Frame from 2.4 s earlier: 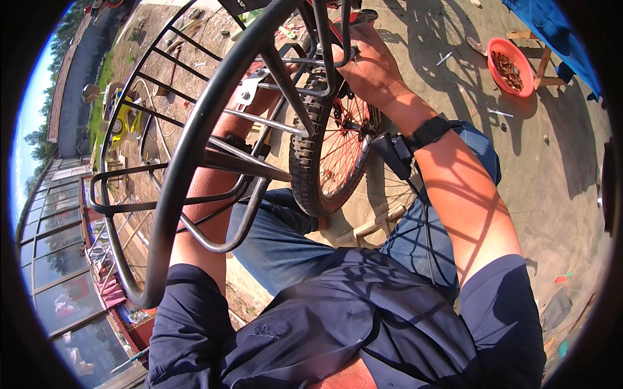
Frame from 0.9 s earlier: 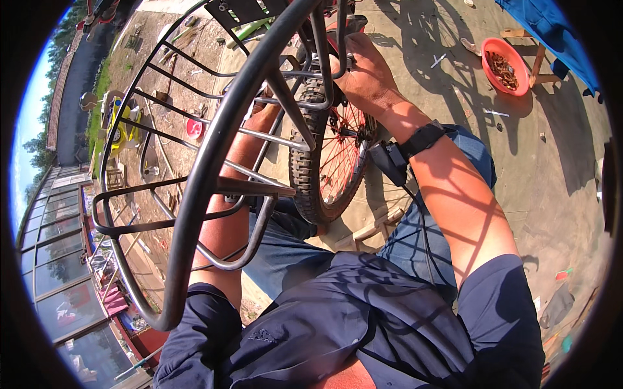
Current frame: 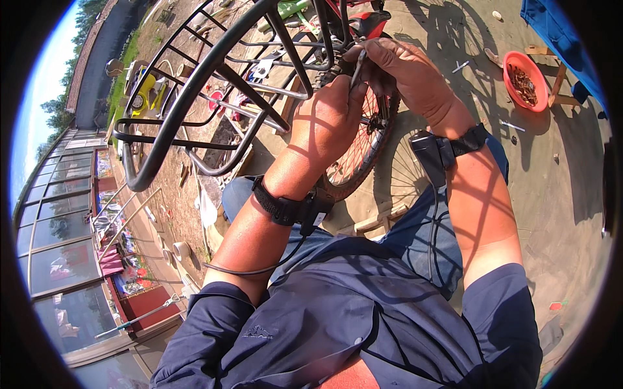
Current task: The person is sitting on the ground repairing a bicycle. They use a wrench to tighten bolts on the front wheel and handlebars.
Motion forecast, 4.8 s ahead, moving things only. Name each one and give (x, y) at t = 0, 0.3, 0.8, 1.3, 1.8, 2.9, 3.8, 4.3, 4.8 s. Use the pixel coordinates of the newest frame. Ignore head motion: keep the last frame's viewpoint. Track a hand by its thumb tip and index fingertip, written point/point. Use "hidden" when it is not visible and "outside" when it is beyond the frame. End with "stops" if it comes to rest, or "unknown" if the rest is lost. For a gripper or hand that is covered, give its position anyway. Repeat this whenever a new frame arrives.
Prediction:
small metal wrench: (358, 68) (382, 71) (375, 69) (373, 70) (352, 78) hidden hidden hidden hidden
left hand: (362, 89)/(347, 98) (348, 74)/(313, 69) (339, 52)/(325, 58) (340, 52)/(319, 56) (329, 80)/(322, 74) (256, 65)/(263, 53) (276, 52)/(287, 43) (275, 39)/(289, 37) (289, 48)/(299, 40)
right hand: (366, 47)/(356, 64) (392, 24)/(381, 39) (388, 23)/(380, 39) (385, 24)/(379, 40) (368, 39)/(364, 58) (354, 46)/(367, 49) (351, 44)/(360, 52) (351, 44)/(361, 53) (354, 46)/(360, 46)

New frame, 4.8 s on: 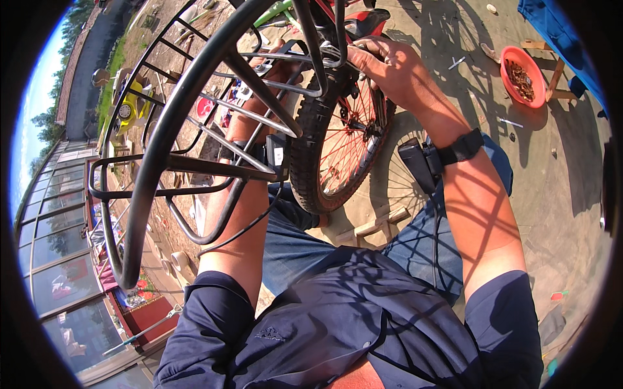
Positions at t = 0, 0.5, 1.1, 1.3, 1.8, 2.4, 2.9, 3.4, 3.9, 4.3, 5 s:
left hand: (275, 56)/(285, 46) (263, 71)/(276, 65) (282, 70)/(290, 61) (286, 69)/(292, 64) (291, 70)/(290, 67) (294, 69)/(291, 69) (289, 74)/(286, 60) (318, 67)/(320, 60) (317, 66)/(314, 60) (318, 62)/(307, 58) (277, 67)/(280, 71)
right hand: (347, 52)/(354, 51) (344, 52)/(351, 52) (342, 54)/(347, 52) (341, 54)/(347, 51) (343, 54)/(347, 51) (342, 54)/(346, 52) (339, 54)/(344, 49) (343, 54)/(345, 48) (341, 54)/(345, 49) (343, 59)/(340, 48) (341, 54)/(345, 51)

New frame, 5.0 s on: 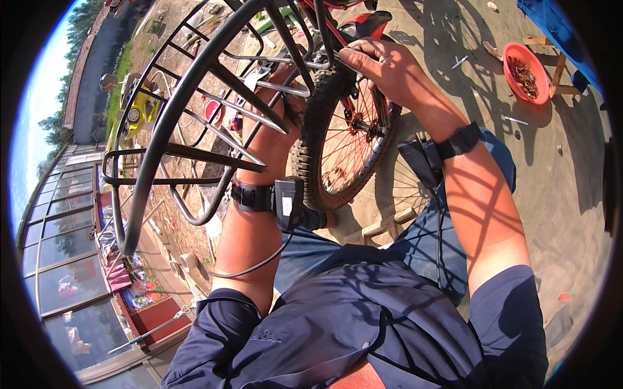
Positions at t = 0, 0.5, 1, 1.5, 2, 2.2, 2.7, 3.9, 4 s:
red bicycle with black front basket: (321, 86) (324, 85) (318, 86) (309, 95) (310, 98) (312, 94) (307, 84) (324, 71) (323, 71)
small metal wrench: (290, 109) (295, 106) (295, 110) (269, 134) (238, 165) (240, 160) (246, 156) hidden hidden
left hand: (282, 68)/(285, 72) (287, 57)/(294, 60) (290, 75)/(290, 68) (215, 124)/(241, 104) (202, 132)/(222, 114) (225, 128)/(243, 112) (230, 129)/(239, 105) (308, 122)/(310, 107) (310, 120)/(313, 106)
right hand: (342, 55)/(347, 52) (343, 63)/(347, 52) (342, 60)/(356, 51) (332, 70)/(357, 25) (328, 53)/(345, 32) (334, 49)/(353, 27) (324, 48)/(351, 33) (335, 66)/(349, 40) (337, 66)/(351, 39)

